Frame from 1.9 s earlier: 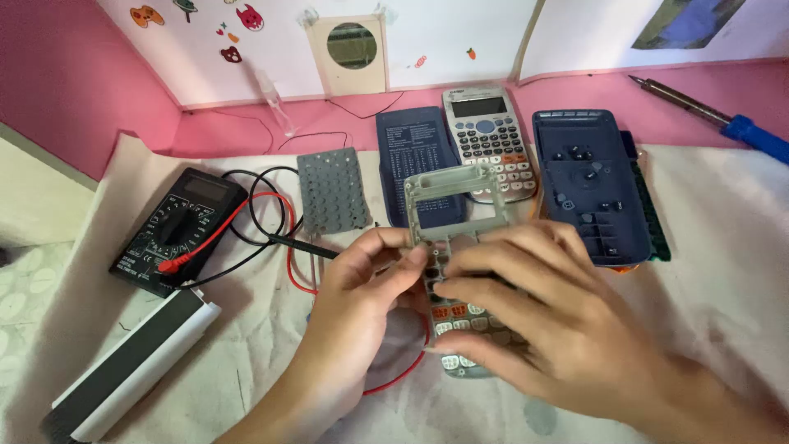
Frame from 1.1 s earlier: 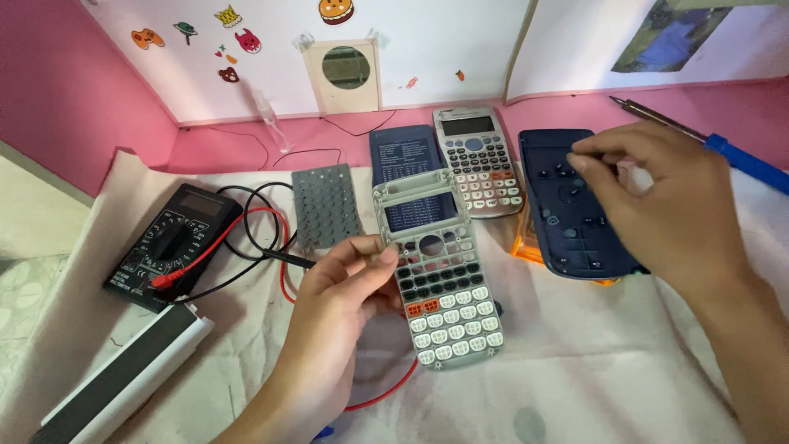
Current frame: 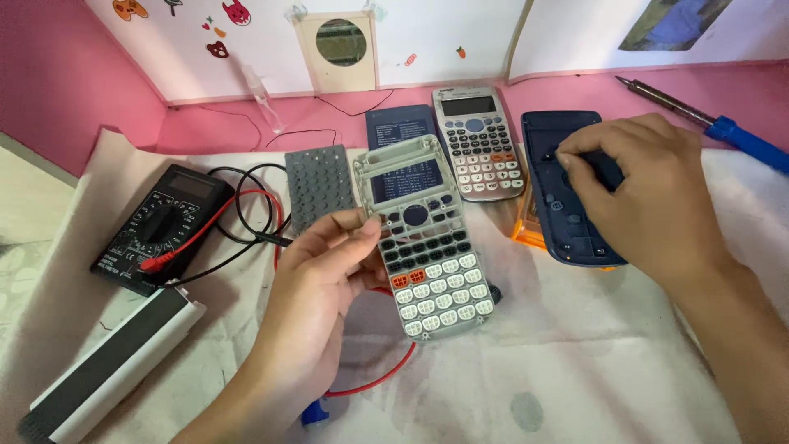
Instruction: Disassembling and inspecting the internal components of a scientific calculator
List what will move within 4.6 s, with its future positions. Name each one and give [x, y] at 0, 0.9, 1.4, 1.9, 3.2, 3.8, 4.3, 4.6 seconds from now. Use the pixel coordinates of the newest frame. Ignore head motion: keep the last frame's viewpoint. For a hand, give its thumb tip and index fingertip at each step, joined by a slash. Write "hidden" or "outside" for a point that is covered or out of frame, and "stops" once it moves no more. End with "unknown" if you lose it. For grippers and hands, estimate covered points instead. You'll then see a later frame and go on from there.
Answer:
gray calculator front housing with keys: [423, 238] [427, 241] [425, 241] [426, 244] [437, 252] [460, 269] stops
small black calculator key: hidden hidden [588, 126] [636, 109] [598, 145] [449, 269] [439, 275] [441, 275]
left hand: [373, 225]/[379, 234] [375, 228]/[384, 232] [376, 229]/[382, 238] [375, 230]/[384, 239] [389, 235]/[395, 247] [417, 252]/[419, 254] stops
right hand: [575, 156]/[569, 154] [582, 157]/[558, 147] [606, 125]/[587, 121] [649, 93]/[618, 108] [612, 136]/[594, 142] [464, 281]/[449, 258] [457, 277]/[442, 263] [453, 294]/[449, 269]

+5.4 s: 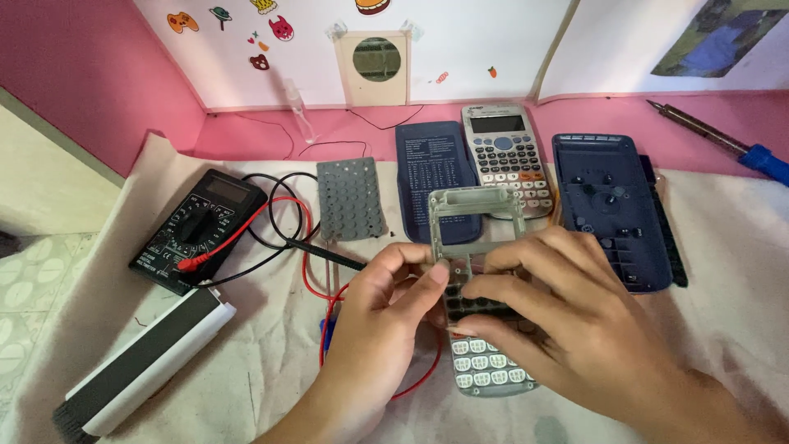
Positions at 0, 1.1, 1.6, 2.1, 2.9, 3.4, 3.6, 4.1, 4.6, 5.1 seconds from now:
gray calculator front housing with keys: [485, 290] [485, 290] [458, 259] [451, 263] [455, 263] stops
left hand: [442, 267]/[444, 269] [441, 266]/[447, 268] [410, 244]/[418, 243] [405, 246]/[408, 244] [406, 245]/[416, 251] stops
right hand: [459, 324]/[467, 296] [455, 343]/[457, 295] [675, 126]/[676, 121] [652, 183]/[644, 184] [598, 192]/[597, 191] [597, 206]/[588, 206] [600, 210]/[581, 211] [611, 197]/[583, 198] [660, 177]/[639, 181] [649, 214]/[642, 209]

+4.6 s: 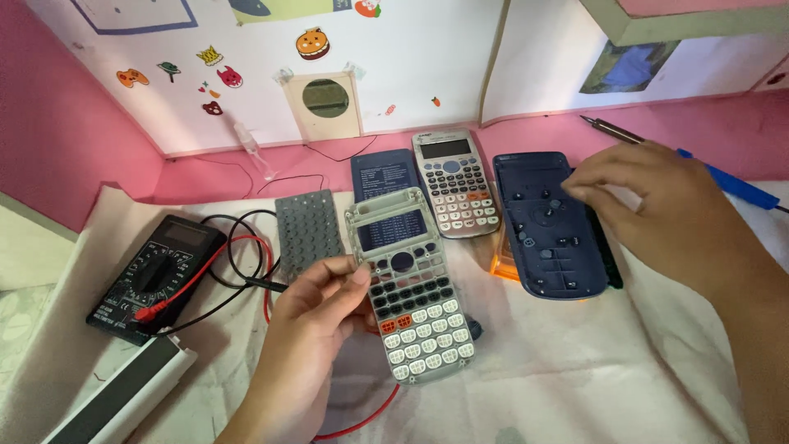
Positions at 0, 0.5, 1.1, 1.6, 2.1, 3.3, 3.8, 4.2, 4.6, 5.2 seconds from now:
small black calculator key: [573, 242] [573, 242] [573, 242] [573, 242] [573, 242] [573, 242] [565, 242] [563, 241] [565, 233] [561, 212]
right hand: [585, 187]/[569, 193] [580, 222]/[573, 218] [592, 209]/[584, 205] [577, 211]/[559, 205] [537, 244]/[532, 244] [570, 223]/[565, 212] [574, 242]/[560, 241] [571, 244]/[559, 243] [576, 234]/[569, 238] [579, 212]/[561, 204]

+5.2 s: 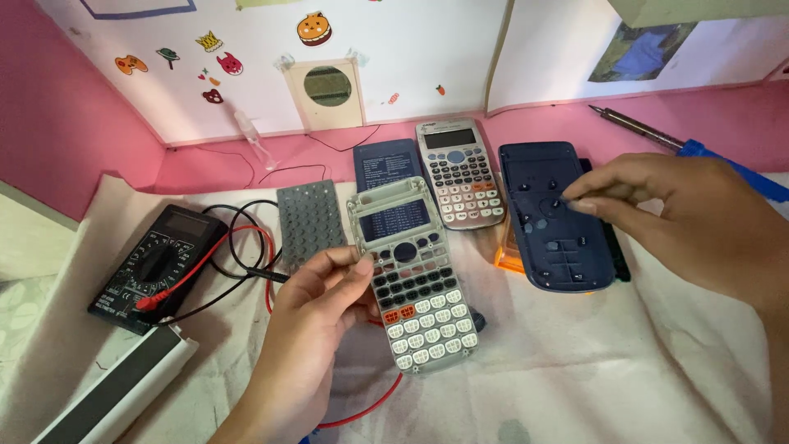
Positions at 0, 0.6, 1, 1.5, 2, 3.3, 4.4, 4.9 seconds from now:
gray calculator front housing with keys: [412, 275] [411, 275] [424, 281] [436, 290] stops
small black calculator key: [568, 203] [574, 215] [487, 259] [425, 294] [428, 291] [420, 290] hidden hidden
left hand: [365, 263]/[377, 266] [365, 265]/[374, 264] [378, 272]/[384, 265] [393, 275]/[399, 277] [395, 278]/[400, 276] [383, 273]/[394, 269] [391, 275]/[394, 271] [393, 278]/[399, 271]
right hand: [588, 204]/[568, 195] [581, 222]/[570, 209] [493, 273]/[477, 250] [431, 300]/[431, 286] [429, 310]/[424, 274] [419, 332]/[422, 292] [443, 295]/[413, 286] [437, 304]/[432, 301]

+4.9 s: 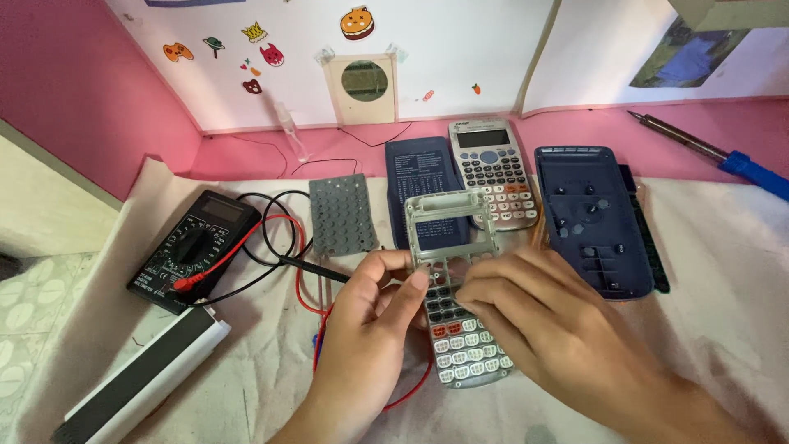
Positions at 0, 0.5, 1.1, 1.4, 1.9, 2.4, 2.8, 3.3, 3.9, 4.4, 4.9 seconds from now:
gray calculator front housing with keys: [461, 289] [461, 287] [461, 284] [460, 285] [461, 284] [460, 283] [461, 284] [461, 283] [457, 282] [456, 282] [438, 265]
left hand: [424, 275]/[428, 268] [422, 276]/[425, 266] [422, 272]/[424, 265] [422, 271]/[427, 268] [424, 271]/[429, 266] [422, 271]/[425, 264] [424, 273]/[426, 265] [422, 273]/[425, 264] [420, 271]/[422, 264] [417, 269]/[422, 262] [393, 257]/[404, 252]
right hand: [471, 303]/[466, 300] [468, 309]/[448, 281] [483, 283]/[447, 278] [474, 289]/[455, 265] [481, 292]/[459, 287] [489, 286]/[456, 284] [490, 289]/[455, 283] [485, 299]/[454, 285] [489, 297]/[449, 284] [486, 301]/[455, 290] [670, 148]/[648, 141]

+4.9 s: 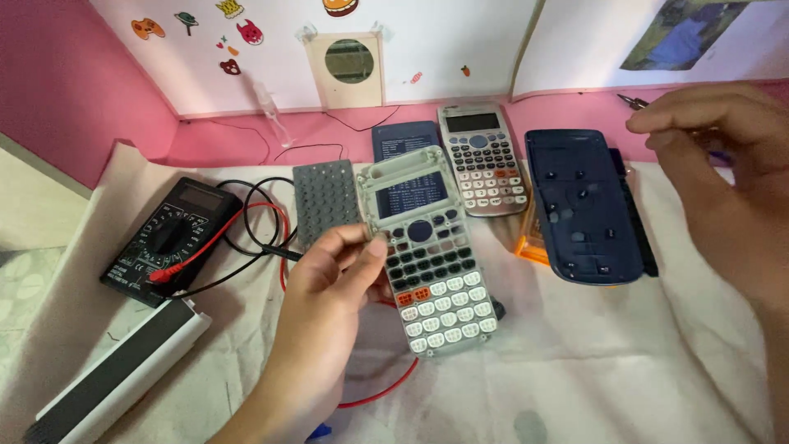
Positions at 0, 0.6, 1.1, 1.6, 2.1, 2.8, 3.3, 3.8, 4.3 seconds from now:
gray calculator front housing with keys: [427, 252] [430, 259] [430, 258] [431, 260] [431, 259] [447, 272] stops
small black calculator key: [571, 268] [571, 268] [571, 268] [568, 260] [562, 237] [480, 263] [453, 280] stops
left hand: [379, 243]/[392, 238] [383, 248]/[392, 244] [384, 246]/[393, 247] [385, 247]/[394, 250] [384, 245]/[393, 247] [406, 255]/[409, 256] [414, 259]/[417, 259] [416, 260]/[418, 261] [413, 260]/[415, 255]
right hand: [662, 128]/[640, 121] [639, 168]/[622, 157] [608, 207]/[597, 198] [583, 265]/[564, 260] [581, 246]/[576, 246] [492, 271]/[472, 252] [460, 295]/[454, 265] [458, 292]/[448, 259] [465, 279]/[453, 258]

